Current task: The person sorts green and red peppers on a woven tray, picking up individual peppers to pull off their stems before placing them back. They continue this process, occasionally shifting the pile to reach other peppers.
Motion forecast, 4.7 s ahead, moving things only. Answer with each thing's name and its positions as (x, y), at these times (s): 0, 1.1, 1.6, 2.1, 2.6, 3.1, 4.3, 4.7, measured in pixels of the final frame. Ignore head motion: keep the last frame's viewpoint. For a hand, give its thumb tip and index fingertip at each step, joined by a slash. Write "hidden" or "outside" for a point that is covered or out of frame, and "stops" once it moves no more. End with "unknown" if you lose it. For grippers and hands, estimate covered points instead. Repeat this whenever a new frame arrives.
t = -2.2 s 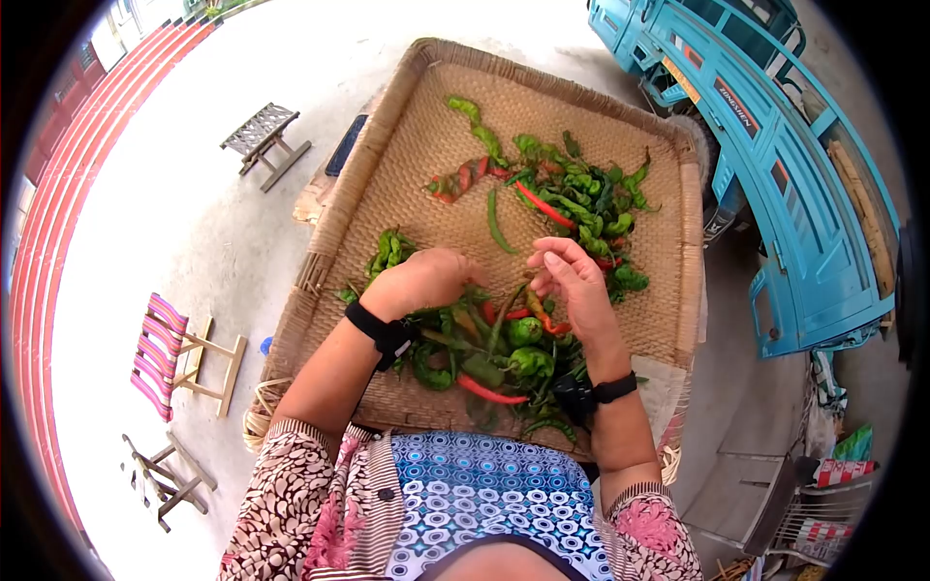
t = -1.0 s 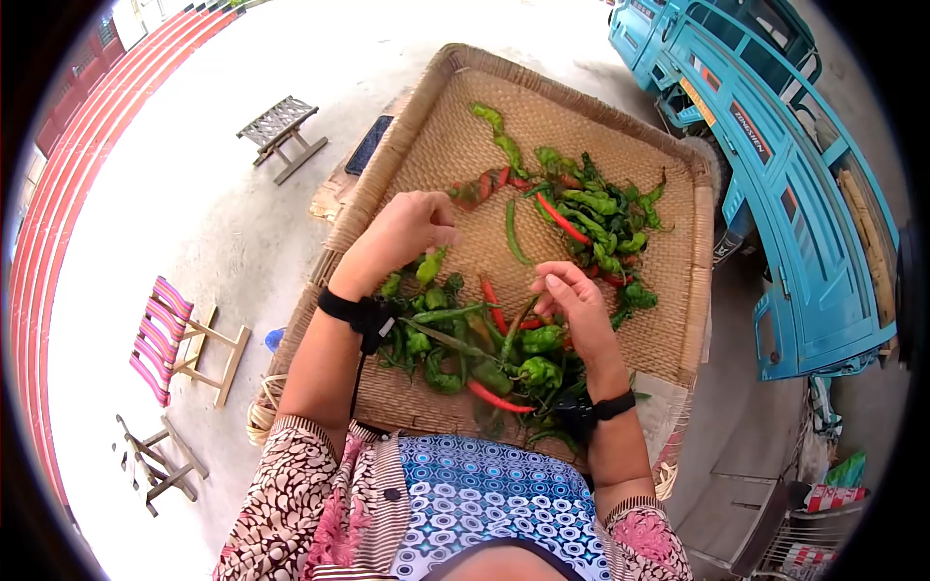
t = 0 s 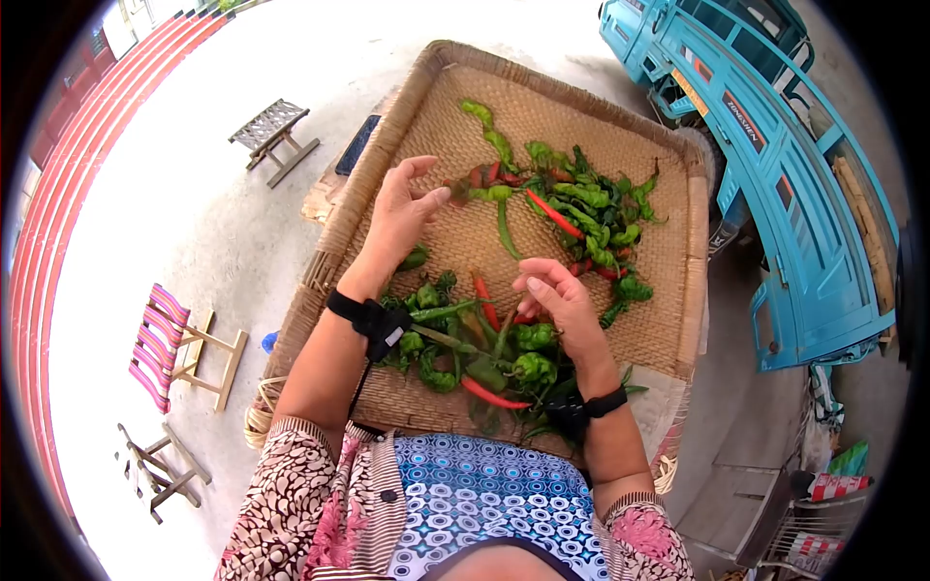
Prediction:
long wrinkled green pepper: hidden (483, 246) (463, 183) (462, 195) stops
stubby dark green pepper: (413, 260) (413, 260) (413, 260) (420, 263) (498, 290) (461, 293) hidden hidden
crinkled dark green pepper: hidden hidden (444, 287) (444, 287) hidden hidden hidden (448, 267)
left hand: (447, 184)/(437, 169) (488, 211)/(486, 209) (444, 207)/(425, 174) (434, 252)/(424, 230) (501, 241)/(492, 242) (448, 231)/(447, 230) (447, 287)/(447, 268) (455, 296)/(457, 278)
right hand: (535, 279)/(524, 265) (527, 291)/(509, 297) (551, 278)/(529, 269) (541, 287)/(523, 278) (525, 297)/(512, 283) (517, 296)/(512, 285) (547, 304)/(539, 297) (563, 313)/(554, 307)

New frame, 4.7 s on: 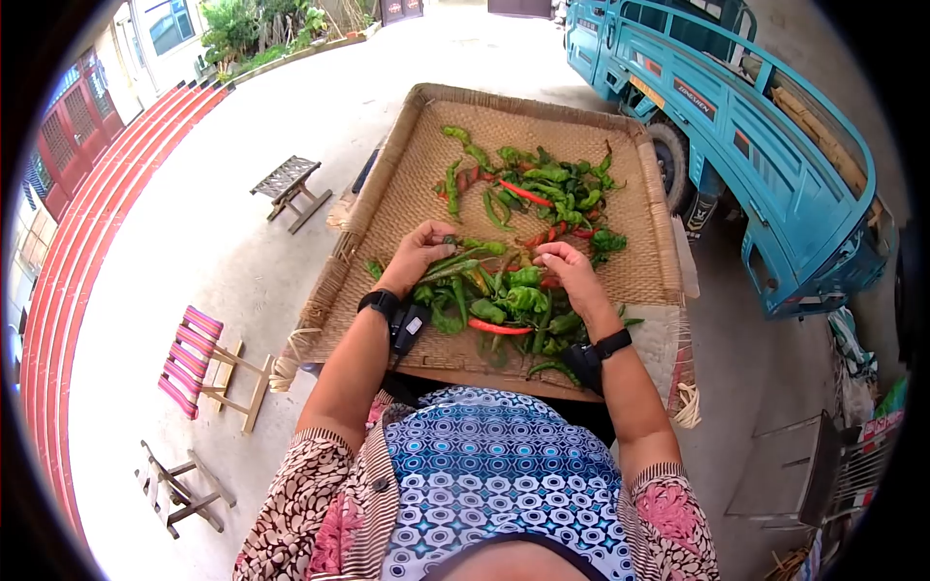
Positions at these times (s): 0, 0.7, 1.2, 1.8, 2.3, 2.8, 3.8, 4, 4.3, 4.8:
crinkled dark green pepper: (449, 240) (457, 174) (491, 173) stops
straight red pepper: hidden hidden hidden (514, 233) (525, 237) (542, 232) (535, 228) stops
left hand: (454, 246)/(454, 234) (442, 177)/(439, 176) (481, 260)/(481, 256) (499, 237)/(497, 232) (503, 218)/(511, 220) (482, 231)/(485, 230) (486, 267)/(484, 268) (490, 265)/(489, 266) (486, 260)/(488, 260) (489, 258)/(487, 257)
right hand: (546, 253)/(538, 251) (549, 254)/(541, 252) (551, 254)/(542, 252) (551, 247)/(542, 245) (560, 243)/(548, 240) (566, 241)/(564, 233) (546, 261)/(540, 255) (545, 258)/(539, 252) (535, 256)/(528, 248) (540, 278)/(523, 257)

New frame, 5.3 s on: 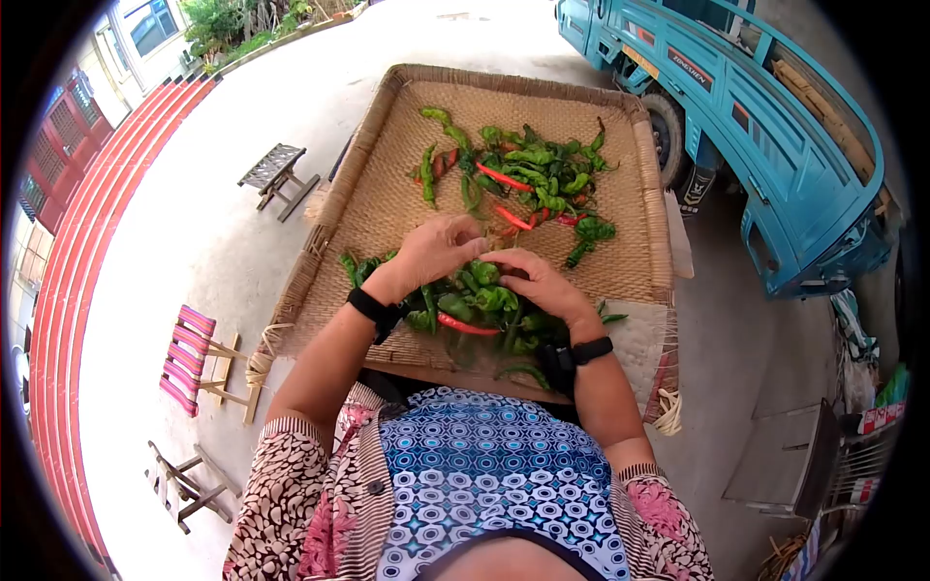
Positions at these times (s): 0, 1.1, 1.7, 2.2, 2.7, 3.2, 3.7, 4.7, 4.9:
plump green pepper: (481, 270) (446, 200) stops
orange and green pepper: hidden (504, 266) (509, 256) (468, 209) (466, 214) (501, 233) (579, 197) stops
curved red pepper: (492, 268) (492, 268) (526, 270) (529, 250) (578, 220) stops
wide wrinkled green pepper: (496, 299) (496, 299) (496, 299) (496, 299) (496, 299) (496, 299) (496, 299) (490, 246) (492, 244)
left hand: (486, 249)/(471, 240) (491, 265)/(485, 241) (500, 273)/(508, 247) (480, 224)/(478, 229) (477, 227)/(479, 238) (501, 252)/(504, 253) (513, 274)/(516, 269) (482, 243)/(489, 224) (483, 245)/(487, 224)
right hand: (501, 281)/(487, 259) (539, 241)/(545, 231) (528, 240)/(521, 246) (561, 228)/(554, 232) (522, 245)/(515, 252) (552, 232)/(538, 241) (549, 229)/(544, 225) (531, 242)/(522, 240) (510, 259)/(515, 257)

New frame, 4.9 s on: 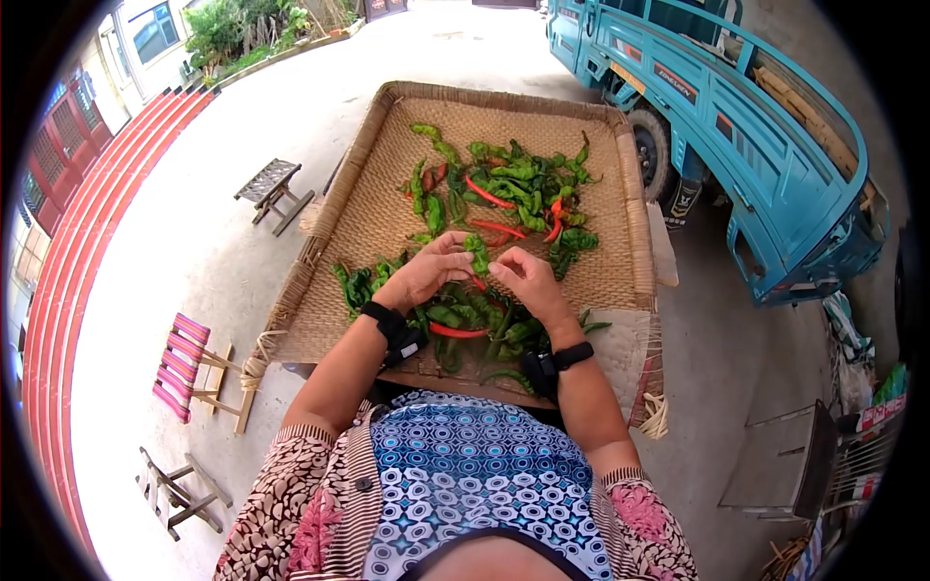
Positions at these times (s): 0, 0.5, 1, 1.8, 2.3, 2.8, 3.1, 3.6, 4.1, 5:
wide wrinkled green pepper: (477, 254) (482, 249) (561, 177) (579, 193) stops
dull green pepper: hidden hidden (482, 284) (453, 215) (454, 208) (454, 208) (454, 208) (454, 208) (454, 208) hidden
slender red pepper: (480, 285) (480, 285) (480, 285) (488, 284) (499, 265) (475, 250) (474, 249) (462, 242) hidden hidden
thin brownish green pepper: hidden hidden hidden hidden (480, 286) (480, 286) (480, 286) (479, 283) (496, 249) (476, 257)
left hand: (468, 256)/(473, 236) (477, 254)/(471, 239) (498, 286)/(492, 280) (459, 235)/(449, 220) (475, 242)/(475, 256) (447, 230)/(455, 244) (444, 230)/(451, 244) (450, 239)/(447, 229) (477, 251)/(479, 247) (471, 256)/(468, 247)
right hand: (493, 269)/(499, 267) (498, 265)/(500, 274) (529, 240)/(520, 233) (486, 291)/(493, 282) (503, 269)/(502, 262) (499, 266)/(503, 265) (498, 271)/(497, 252) (492, 294)/(498, 287) (509, 256)/(515, 251) (536, 239)/(529, 227)

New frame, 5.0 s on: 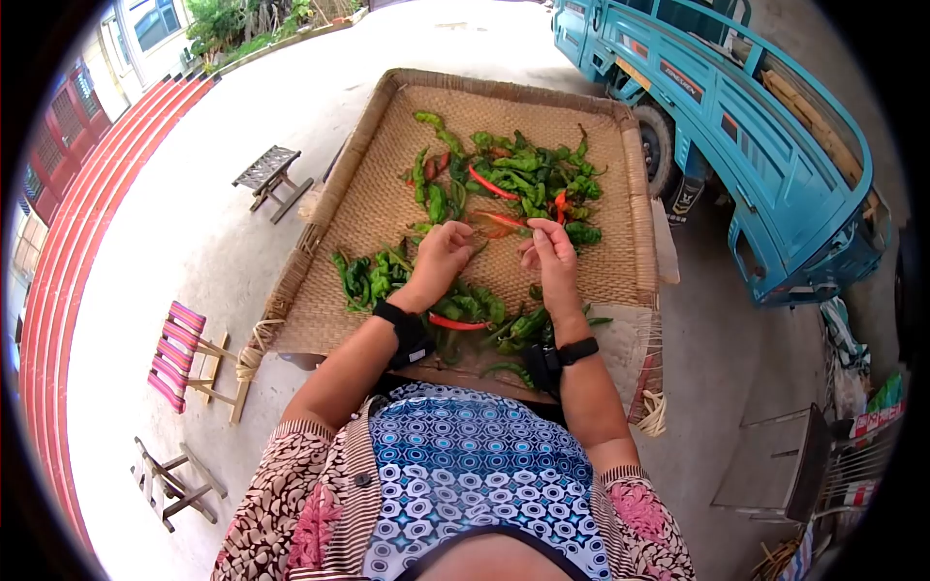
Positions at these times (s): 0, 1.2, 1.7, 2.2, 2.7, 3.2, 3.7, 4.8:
thin brownish green pepper: (478, 248) (509, 197) hidden hidden hidden hidden hidden hidden
long dark green pepper: hidden hidden (541, 291) (532, 258) (512, 238) (528, 193) hidden hidden
curved green pepper: hidden hidden hidden (491, 303) (491, 303) (496, 308) (488, 262) (449, 180)
long red pepper: (456, 324) (456, 324) (456, 324) (456, 324) (456, 324) (456, 324) (465, 303) (459, 325)
left hand: (473, 247)/(470, 238) (467, 214)/(479, 208) (519, 309)/(528, 307) (510, 254)/(499, 251) (493, 242)/(483, 238) (479, 308)/(498, 295) (470, 259)/(480, 237) (452, 187)/(430, 186)
right hand: (539, 231)/(532, 219) (561, 224)/(553, 214) (601, 227)/(580, 214) (567, 223)/(555, 220) (545, 227)/(531, 230) (570, 222)/(560, 209) (549, 229)/(539, 222) (503, 256)/(498, 258)

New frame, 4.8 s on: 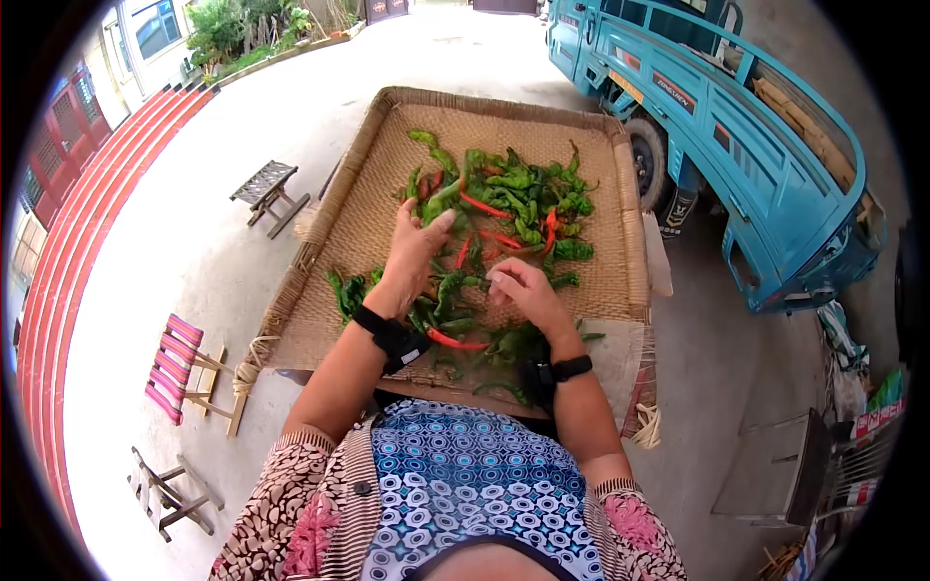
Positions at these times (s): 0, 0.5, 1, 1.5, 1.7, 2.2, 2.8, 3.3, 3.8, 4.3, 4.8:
twisted dark green pepper: hidden (469, 288) (484, 284) (476, 233) stops
small thin green pepper: hidden hidden hidden hidden (482, 281) (493, 256) (482, 277) stops
smooth green pepper: hidden hidden hidden (516, 341) (516, 341) (516, 341) (527, 337) (499, 272) (520, 226) hidden hidden
left hand: (443, 207)/(423, 205) (464, 292)/(467, 270) (472, 297)/(480, 275) (462, 299)/(474, 291) (466, 294)/(472, 287) (485, 268)/(486, 248) (516, 352)/(513, 330) (495, 290)/(485, 276) (452, 291)/(452, 273) (454, 299)/(460, 294) (454, 279)/(456, 271)
right hand: (495, 274)/(490, 276) (496, 273)/(490, 271) (503, 269)/(494, 271) (505, 268)/(499, 268) (499, 270)/(494, 273) (534, 251)/(516, 267) (553, 245)/(536, 251) (513, 254)/(501, 260) (550, 240)/(543, 239) (519, 259)/(513, 255) (503, 273)/(500, 266)

